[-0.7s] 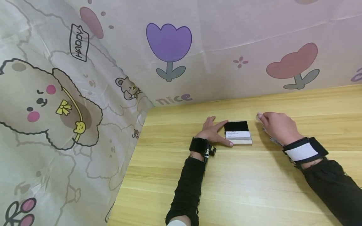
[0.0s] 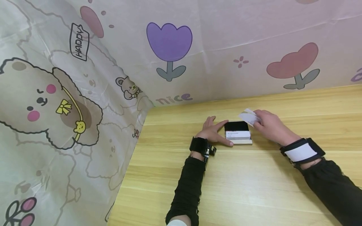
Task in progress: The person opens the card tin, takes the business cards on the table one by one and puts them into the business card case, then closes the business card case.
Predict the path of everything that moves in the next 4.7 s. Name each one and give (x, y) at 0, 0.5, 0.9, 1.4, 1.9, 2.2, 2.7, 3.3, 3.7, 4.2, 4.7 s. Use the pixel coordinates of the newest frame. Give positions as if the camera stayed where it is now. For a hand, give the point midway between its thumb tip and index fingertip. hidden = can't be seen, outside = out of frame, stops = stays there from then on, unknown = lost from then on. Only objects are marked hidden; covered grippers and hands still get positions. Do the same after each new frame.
white business card with faint markings: (249, 117) (242, 121) (241, 125) (238, 130) (238, 132) stops
right hand: (258, 117) (252, 118) (250, 123) (246, 128) (246, 131) (247, 132) (247, 132) (248, 134) (251, 129) (272, 126) (270, 118)

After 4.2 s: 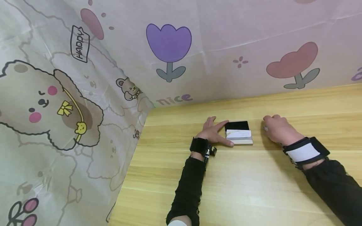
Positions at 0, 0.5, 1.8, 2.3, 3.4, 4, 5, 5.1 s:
white business card with dark leaf print: hidden (266, 123) (249, 129) (243, 123) (238, 131) (237, 133) stops
right hand: (272, 125) (270, 118) (253, 121) (252, 119) (246, 128) (247, 133) (273, 131) (277, 134)

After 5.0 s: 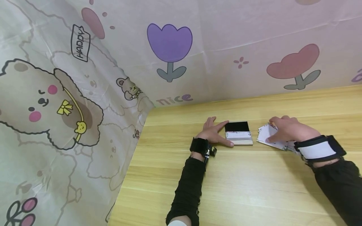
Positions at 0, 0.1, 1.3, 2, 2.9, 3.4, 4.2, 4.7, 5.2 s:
plain white business card: (269, 134) (269, 132) (273, 120) (265, 115) (259, 114) (240, 124) (239, 131) (238, 133) (237, 135)
right hand: (273, 132) (278, 135) (281, 121) (272, 119) (267, 117) (254, 123) (248, 129) (249, 131) (248, 134)

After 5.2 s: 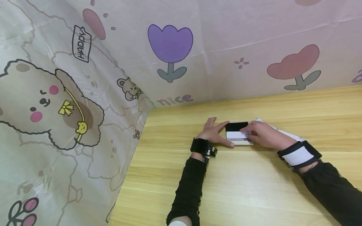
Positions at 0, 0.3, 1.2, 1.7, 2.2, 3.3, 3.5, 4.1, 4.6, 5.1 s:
white business card with dark floral corners: (260, 121) (260, 121) (262, 125) (262, 125) (261, 124) (263, 121) (267, 117) (253, 118) (240, 123) (238, 131)
right hand: (248, 134) (247, 136) (267, 129) (267, 129) (267, 129) (272, 122) (278, 121) (264, 116) (250, 121) (246, 127)

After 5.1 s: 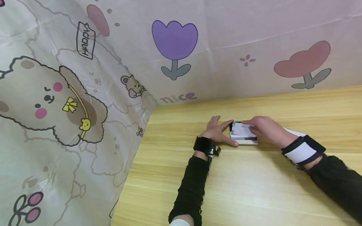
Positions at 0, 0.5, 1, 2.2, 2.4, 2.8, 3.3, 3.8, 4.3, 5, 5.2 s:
white business card with pink flowers: hidden hidden hidden (277, 131) (279, 130) (281, 125) (284, 123) (273, 119) (255, 120) (244, 126) (243, 129)
right hand: (251, 127) (248, 131) (250, 133) (284, 130) (289, 133) (293, 127) (296, 117) (284, 114) (265, 117) (252, 123) (250, 125)

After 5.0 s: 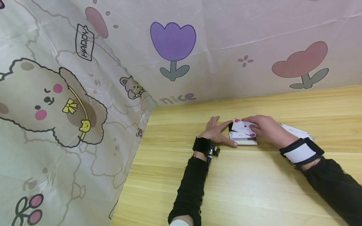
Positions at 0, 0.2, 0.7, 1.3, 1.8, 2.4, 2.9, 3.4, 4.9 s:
white business card with pink flowers: (243, 127) (242, 130) (242, 131) (241, 134) stops
white business card with green leaf corners: (295, 132) (295, 132) (295, 132) (295, 132) (295, 132) (295, 132) (289, 132) (285, 134) (256, 121)
right hand: (251, 124) (249, 126) (248, 129) (249, 133) (250, 135) (255, 129) (289, 128) (292, 128) (264, 118)

